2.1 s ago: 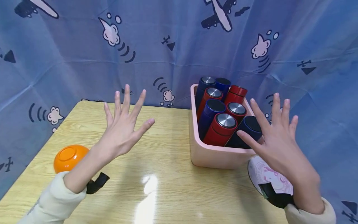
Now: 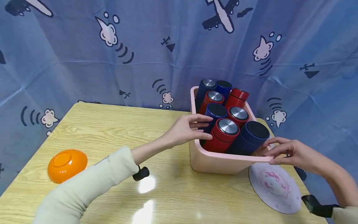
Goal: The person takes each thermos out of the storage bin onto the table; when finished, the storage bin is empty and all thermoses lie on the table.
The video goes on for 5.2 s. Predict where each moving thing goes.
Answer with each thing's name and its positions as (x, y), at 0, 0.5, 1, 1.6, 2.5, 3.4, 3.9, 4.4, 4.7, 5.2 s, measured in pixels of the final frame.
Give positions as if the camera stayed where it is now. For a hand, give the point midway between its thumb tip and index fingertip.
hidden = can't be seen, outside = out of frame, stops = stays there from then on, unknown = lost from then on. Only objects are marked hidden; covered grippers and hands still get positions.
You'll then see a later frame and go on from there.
red thermos with silver lid: (222, 137) (222, 137) (224, 138) (226, 140) (225, 132) (214, 110) (194, 94) (169, 107) (161, 115) (154, 127)
left hand: (217, 128) (226, 126) (229, 131) (236, 139) (236, 126) (224, 89) (203, 72) (178, 90) (170, 100) (162, 113)

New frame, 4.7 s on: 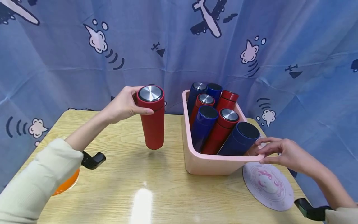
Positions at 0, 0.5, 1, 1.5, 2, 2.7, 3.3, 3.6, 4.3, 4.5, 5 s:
red thermos with silver lid: (153, 118) (148, 132) (146, 126) (152, 117) (156, 115) (157, 114) (163, 110) (164, 110) stops
left hand: (161, 104) (153, 116) (151, 109) (155, 102) (158, 100) (156, 99) (161, 95) (162, 97) (162, 102) stops

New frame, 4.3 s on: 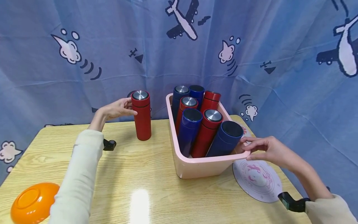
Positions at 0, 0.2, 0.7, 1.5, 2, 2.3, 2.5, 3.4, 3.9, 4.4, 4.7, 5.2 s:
left hand: (145, 107) (146, 107) (146, 107) (130, 100) (132, 106) (139, 113) (145, 118) (180, 132) (188, 127) (187, 119) (190, 115) (193, 118)

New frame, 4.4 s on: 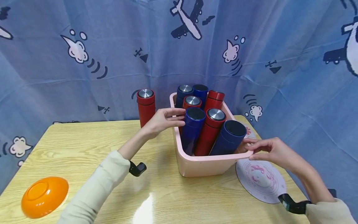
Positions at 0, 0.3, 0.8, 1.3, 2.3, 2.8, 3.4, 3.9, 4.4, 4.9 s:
glossy blue thermos with black lid: (192, 129) (192, 129) (192, 130) (193, 132) (192, 129) (190, 122) (189, 117) (187, 108) (181, 94) (167, 93)
left hand: (191, 118) (193, 114) (197, 117) (202, 124) (201, 121) (200, 113) (199, 105) (196, 92) (187, 78) (174, 75)

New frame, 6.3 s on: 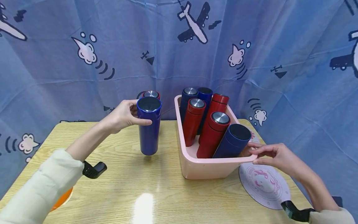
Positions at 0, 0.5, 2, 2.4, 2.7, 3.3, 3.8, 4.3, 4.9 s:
glossy blue thermos with black lid: (149, 126) (148, 136) (152, 130) (151, 130) (150, 130) (150, 131) (152, 126) stops
left hand: (157, 116) (156, 126) (158, 122) (158, 123) (157, 123) (155, 119) (145, 114) (135, 117) (136, 125)

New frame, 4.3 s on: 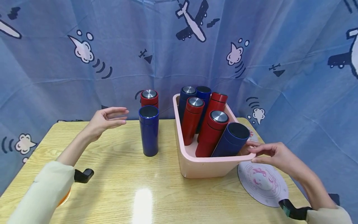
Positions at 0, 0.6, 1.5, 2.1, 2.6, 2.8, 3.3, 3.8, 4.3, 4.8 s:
slim red thermos with silver lid: (192, 121) (192, 121) (192, 121) (192, 121) (192, 121) (192, 121) (192, 122) (192, 123) (191, 124) (193, 131)
left hand: (133, 116) (134, 125) (183, 136) (199, 109) (196, 100) (197, 100) (199, 106) (198, 109) (199, 110) (202, 118)

